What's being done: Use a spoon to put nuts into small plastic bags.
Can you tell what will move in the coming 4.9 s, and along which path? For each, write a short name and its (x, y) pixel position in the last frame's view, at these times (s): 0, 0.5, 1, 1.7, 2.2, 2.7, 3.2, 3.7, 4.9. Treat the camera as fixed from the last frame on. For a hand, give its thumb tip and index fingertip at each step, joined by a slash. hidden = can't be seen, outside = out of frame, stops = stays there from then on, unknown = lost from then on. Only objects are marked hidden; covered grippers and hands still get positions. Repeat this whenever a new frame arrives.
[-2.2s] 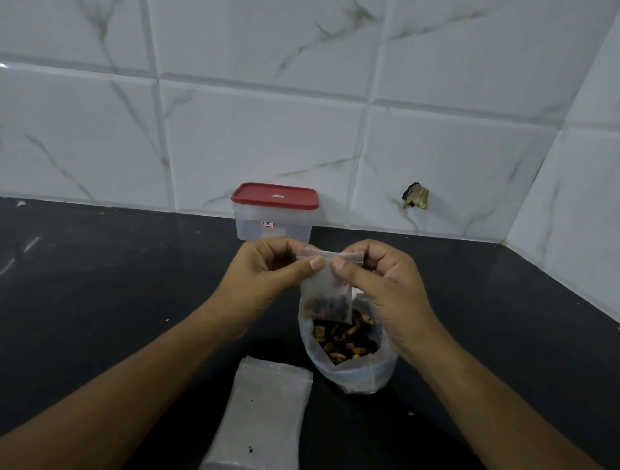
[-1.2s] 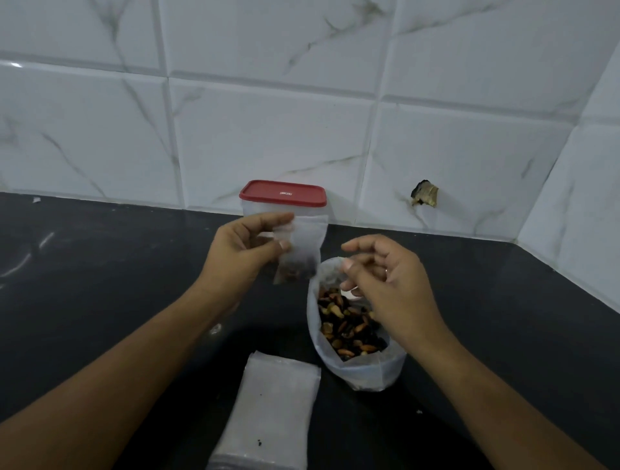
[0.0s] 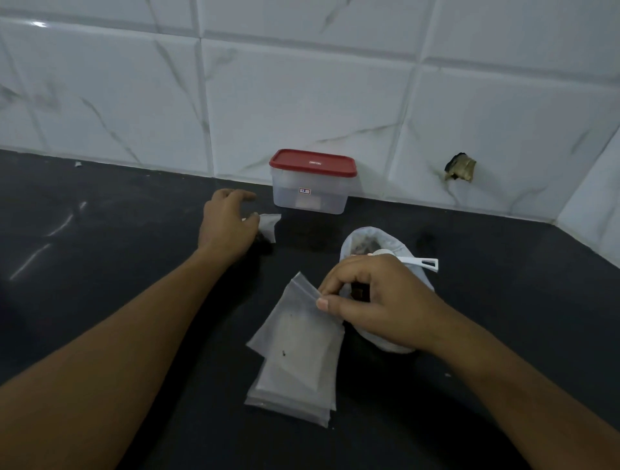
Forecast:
small clear zip bag: (295, 329) (311, 271) (354, 237) (356, 243) (360, 246) (359, 238) (353, 244) (351, 247) (333, 246)
left hand: (256, 214)/(252, 194) (286, 173)/(286, 168) (361, 226)/(357, 240) (358, 225)/(358, 242) (352, 233)/(349, 251) (365, 241)/(358, 205) (375, 276)/(374, 214) (379, 281)/(377, 220) (358, 260)/(349, 232)
right hand: (320, 302)/(320, 305) (343, 259)/(348, 271) (364, 240)/(364, 236) (362, 239)/(363, 241) (377, 240)/(381, 235) (376, 235)/(368, 235) (368, 242)/(354, 238) (365, 246)/(358, 235) (408, 249)/(420, 251)

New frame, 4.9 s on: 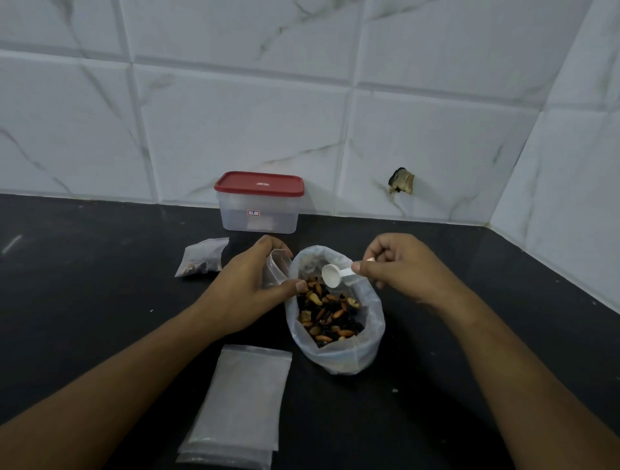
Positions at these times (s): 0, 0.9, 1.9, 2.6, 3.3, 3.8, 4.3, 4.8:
white plastic measuring spoon: (343, 273) (335, 275) (304, 257) (302, 250) (358, 276) (358, 279) (356, 271) (350, 280)
right hand: (352, 265)/(364, 266) (350, 258)/(338, 266) (322, 247)/(314, 251) (320, 249)/(313, 249) (348, 251)/(361, 268) (354, 257)/(359, 270) (356, 246)/(356, 263) (349, 256)/(350, 273)

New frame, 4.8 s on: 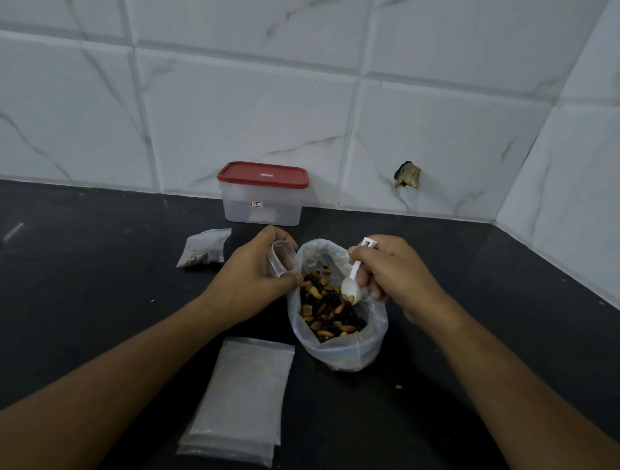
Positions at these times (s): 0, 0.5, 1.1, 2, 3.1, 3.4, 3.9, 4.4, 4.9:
white plastic measuring spoon: (355, 274) (351, 275) (313, 246) (354, 254) (344, 268) (347, 271) (339, 270) (334, 243) (299, 263)
right hand: (354, 249)/(355, 266) (358, 251)/(350, 266) (335, 234)/(320, 241) (362, 243)/(355, 249) (349, 262)/(342, 266) (351, 257)/(346, 265) (350, 258)/(339, 265) (350, 232)/(339, 237) (305, 267)/(294, 261)

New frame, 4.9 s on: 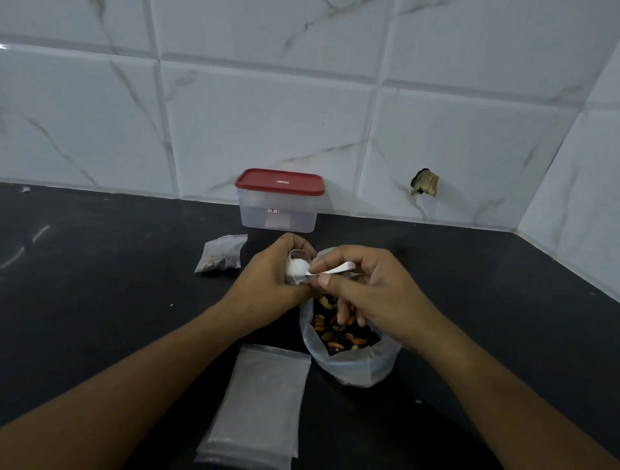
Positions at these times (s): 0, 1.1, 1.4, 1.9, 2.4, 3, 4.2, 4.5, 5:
small clear zip bag: (296, 269) (296, 268) (296, 268) (296, 267) (296, 267) (296, 267) (295, 266) (288, 269) (284, 284)
white plastic measuring spoon: (316, 271) (350, 274) (351, 270) (340, 275) (348, 277) (349, 245) (364, 251) (361, 278) (358, 285)
left hand: (325, 284)/(314, 256) (316, 279)/(311, 252) (316, 280)/(311, 251) (313, 280)/(311, 251) (315, 279)/(312, 252) (323, 281)/(312, 252) (325, 279)/(310, 251) (327, 267)/(314, 239) (290, 252)/(301, 253)
right hand: (323, 276)/(312, 270) (350, 277)/(337, 276) (354, 271)/(343, 272) (344, 280)/(333, 276) (358, 267)/(344, 270) (366, 241)/(350, 241) (383, 250)/(375, 249) (363, 266)/(375, 268) (357, 273)/(374, 262)

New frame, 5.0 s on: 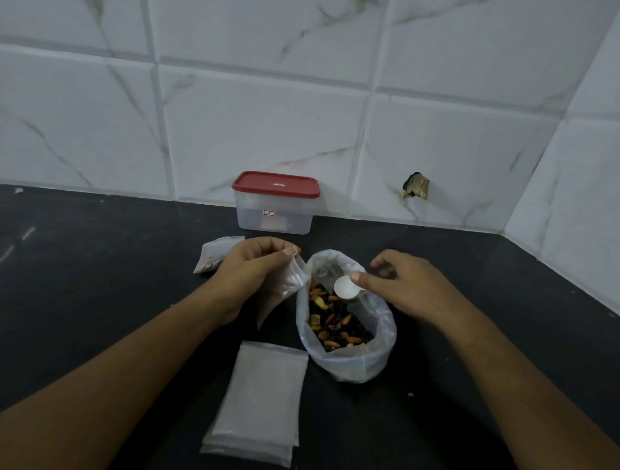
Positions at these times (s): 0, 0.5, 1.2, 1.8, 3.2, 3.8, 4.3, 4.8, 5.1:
small clear zip bag: (282, 284) (272, 247) (277, 250) (294, 244) (316, 267) (318, 269) (323, 268) (331, 277) (326, 269)
left hand: (288, 253)/(298, 254) (256, 213)/(262, 215) (253, 198)/(275, 219) (282, 225)/(288, 228) (298, 243)/(299, 245) (308, 249)/(311, 246) (307, 248)/(307, 248) (314, 254)/(313, 258) (308, 246)/(304, 252)
right hand: (352, 273)/(369, 262) (291, 230)/(289, 237) (294, 241)/(290, 248) (317, 275)/(318, 266) (340, 245)/(339, 247) (333, 251)/(333, 250) (335, 247)/(332, 248) (328, 255)/(328, 256) (333, 252)/(336, 250)

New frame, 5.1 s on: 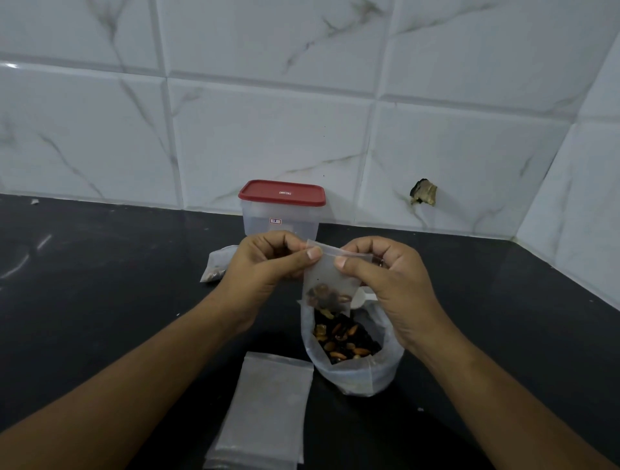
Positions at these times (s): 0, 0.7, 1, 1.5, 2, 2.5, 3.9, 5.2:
small clear zip bag: (331, 278) (323, 268) (316, 268) (327, 281) (323, 279) (316, 285) (317, 266) (250, 266)
small clear zip bag: (265, 406) (265, 406) (265, 406) (265, 406) (265, 406) (265, 406) (265, 406) (272, 309)
left hand: (314, 256)/(309, 262) (316, 257)/(321, 250) (315, 254)/(314, 251) (314, 249)/(324, 256) (314, 251)/(319, 253) (323, 263)/(327, 259) (296, 237)/(300, 245) (238, 253)/(234, 241)
right hand: (339, 261)/(342, 259) (351, 252)/(351, 252) (344, 255)/(345, 256) (335, 263)/(336, 256) (341, 259)/(338, 258) (337, 264)/(331, 260) (351, 259)/(349, 262) (305, 294)/(311, 298)

